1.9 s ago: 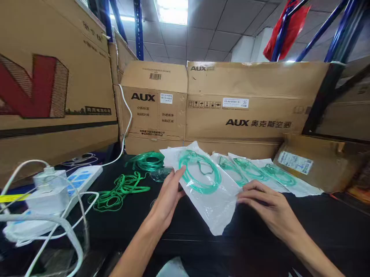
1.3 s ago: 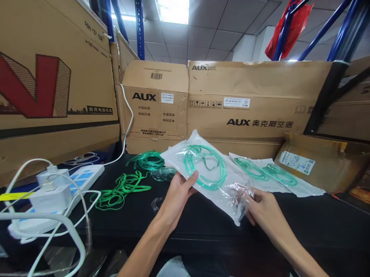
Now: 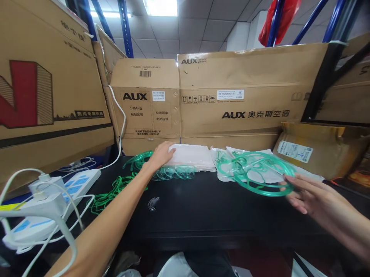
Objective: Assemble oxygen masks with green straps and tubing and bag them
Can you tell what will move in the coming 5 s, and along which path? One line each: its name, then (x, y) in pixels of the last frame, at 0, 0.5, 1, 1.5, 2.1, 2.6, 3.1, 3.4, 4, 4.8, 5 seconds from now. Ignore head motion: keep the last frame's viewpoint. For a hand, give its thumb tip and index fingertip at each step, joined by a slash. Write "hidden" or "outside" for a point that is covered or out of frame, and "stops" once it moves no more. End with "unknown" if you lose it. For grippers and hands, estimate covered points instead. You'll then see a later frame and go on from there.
white and clear plastic pouch: (188, 155) (191, 157) (193, 154) (192, 163) stops
coil of green tubing: (263, 174) (224, 202) (219, 202) (217, 201) (217, 201) (219, 203) (227, 210) (228, 213) (240, 208) (203, 160) (173, 143)
clear green oxygen mask: (241, 170) (203, 204) (204, 199) (207, 194) (189, 197) (184, 181) (191, 199) (190, 201) (188, 205) stops
green elastic strap: (243, 160) (211, 193) (205, 191) (206, 190) (190, 191) (180, 171) (192, 186) (193, 198) stops
left hand: (175, 149)/(176, 144) (185, 161)/(184, 157) (207, 156)/(203, 158) (220, 204)/(214, 196) (201, 194)/(196, 191) (195, 171)/(192, 172) (206, 185)/(200, 180) (242, 206)/(238, 190) (241, 191)/(234, 188) (193, 143)/(195, 142) (161, 135)/(164, 135)
right hand: (285, 177)/(289, 183) (238, 190)/(233, 193) (217, 193)/(208, 188) (217, 194)/(216, 197) (217, 195)/(214, 199) (229, 205)/(218, 197) (244, 236)/(243, 236) (249, 229)/(245, 239) (266, 201)/(249, 197) (237, 166)/(228, 152) (225, 169)/(215, 159)

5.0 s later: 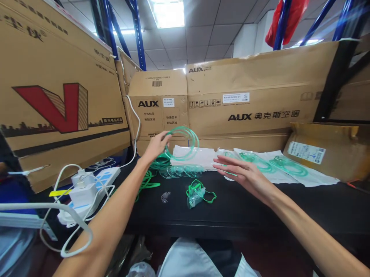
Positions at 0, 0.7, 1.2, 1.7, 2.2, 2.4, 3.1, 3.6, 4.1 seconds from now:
coil of green tubing: (182, 144) (159, 158) stops
clear green oxygen mask: (195, 198) (195, 198) (195, 198) (209, 185) (214, 186) (229, 180) (223, 190) (228, 190) (232, 191)
green elastic strap: (199, 191) (199, 191) (199, 191) (201, 190) (210, 196) (220, 187) (221, 200) (227, 198) (224, 198)
small metal nose clip: hidden hidden hidden (214, 184) (216, 183) (231, 177) hidden hidden hidden
left hand: (171, 137)/(174, 137) (152, 149)/(149, 147) (186, 173)/(190, 171) (205, 182)/(205, 187) (205, 184)/(201, 187) (200, 182)/(197, 185) (213, 193)/(211, 196) (228, 200)/(230, 202) (219, 196)/(218, 200)
right hand: (228, 166)/(220, 158) (228, 165)/(220, 164) (213, 186)/(207, 183) (206, 192)/(202, 179) (214, 191)/(208, 182) (229, 185)/(223, 176) (225, 193)/(220, 185) (227, 190)/(221, 185) (231, 190)/(225, 184)

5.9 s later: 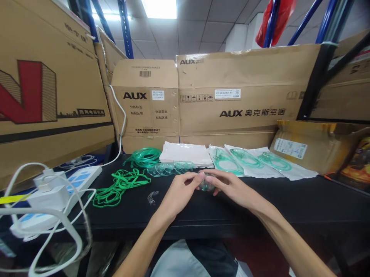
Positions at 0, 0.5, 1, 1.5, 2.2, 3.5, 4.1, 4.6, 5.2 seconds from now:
clear green oxygen mask: (206, 183) (211, 188) (212, 185) (210, 188) (216, 192) (212, 187) (209, 189) (207, 169) (191, 168)
small metal nose clip: (203, 178) (208, 184) (207, 177) (205, 177) (207, 185) hidden (157, 196) (153, 197) (153, 197)
left hand: (205, 174)/(208, 183) (208, 181)/(214, 180) (207, 178)/(207, 179) (207, 181)/(206, 184) (211, 189)/(213, 180) (191, 192)/(190, 190) (161, 202)/(166, 189) (183, 167)/(185, 160) (180, 167)/(184, 164)
right hand: (206, 178)/(198, 172) (212, 183)/(202, 177) (207, 176)/(203, 175) (207, 180)/(201, 175) (207, 178)/(207, 185) (211, 192)/(211, 186) (210, 195)/(208, 186) (205, 173)/(204, 166) (193, 170)/(190, 161)

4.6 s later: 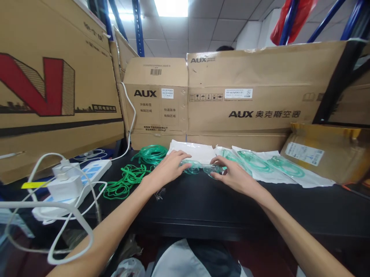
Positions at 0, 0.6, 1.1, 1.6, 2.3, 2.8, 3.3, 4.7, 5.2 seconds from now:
clear green oxygen mask: (215, 169) (198, 167) (193, 167) (200, 169) stops
white and clear plastic pouch: (258, 164) (258, 164) (258, 164) (258, 164) (258, 164) (253, 164) (260, 155) (198, 148) (193, 151)
coil of green tubing: (254, 162) (254, 162) (254, 162) (254, 162) (254, 162) (250, 163) (252, 152) hidden hidden
clear green oxygen mask: hidden hidden hidden hidden (250, 160) (246, 160) (244, 151) hidden hidden
green elastic strap: hidden hidden hidden hidden (244, 156) (240, 155) (236, 150) hidden hidden
left hand: (190, 166)/(192, 159) (187, 165)/(191, 163) (186, 165)/(191, 162) (189, 164)/(201, 161) (216, 202)/(236, 203) (225, 189)/(224, 197) (201, 193)/(204, 196) (183, 146)/(181, 139) (194, 151)/(192, 148)
right hand: (212, 173)/(212, 166) (200, 170)/(197, 161) (197, 172)/(193, 164) (259, 168)/(256, 167) unknown

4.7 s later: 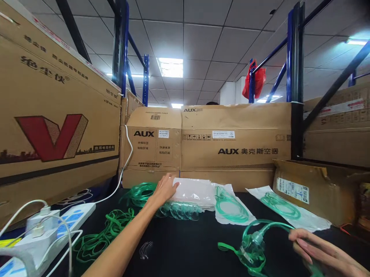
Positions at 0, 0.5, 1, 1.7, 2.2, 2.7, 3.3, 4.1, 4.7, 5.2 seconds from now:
white and clear plastic pouch: (192, 191) (187, 194) (185, 193) (184, 198) stops
white and clear plastic pouch: (192, 189) (187, 191) (185, 190) (184, 196) stops
coil of green tubing: hidden hidden hidden (222, 268) (219, 265) (217, 269) (218, 263) (224, 244) (228, 229) (194, 195)
clear green oxygen mask: hidden hidden hidden (207, 237) (202, 245) (205, 253) (186, 234) (191, 240) (188, 244) (188, 244)
green elastic strap: hidden hidden hidden (201, 256) (197, 244) (202, 259) (180, 238) (185, 228) (171, 250) (171, 250)
left hand: (177, 185)/(175, 178) (188, 191)/(186, 187) (200, 198)/(197, 194) (207, 227)/(209, 230) (216, 260)/(209, 244) (211, 263)/(207, 252) (196, 235)/(192, 230) (199, 221)/(196, 215) (218, 213)/(216, 223) (183, 180)/(187, 175)

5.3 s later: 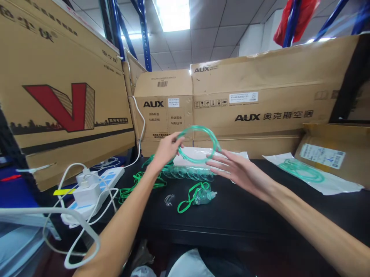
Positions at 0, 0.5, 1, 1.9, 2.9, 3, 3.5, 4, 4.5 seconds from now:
coil of green tubing: (198, 145) (162, 156) (160, 159) stops
clear green oxygen mask: (204, 196) (204, 196) (207, 190) (223, 186) (228, 193) (228, 191) (229, 185) (258, 171) (232, 191)
green elastic strap: (190, 198) (190, 198) (192, 211) (220, 206) (218, 216) (218, 214) (225, 209) (231, 204) (228, 202)
left hand: (183, 138)/(186, 135) (164, 150)/(158, 146) (208, 189)/(208, 179) (225, 192)/(223, 188) (223, 195)/(229, 196) (223, 195)/(228, 196) (230, 197)/(227, 203) (223, 198)/(223, 205) (225, 192)/(224, 193)
right hand: (226, 151)/(213, 149) (227, 171)/(216, 168) (208, 197)/(201, 181) (223, 184)/(216, 180) (231, 188)/(220, 188) (231, 185)/(221, 184) (228, 188)/(221, 181) (255, 168)/(251, 164) (231, 195)/(221, 185)

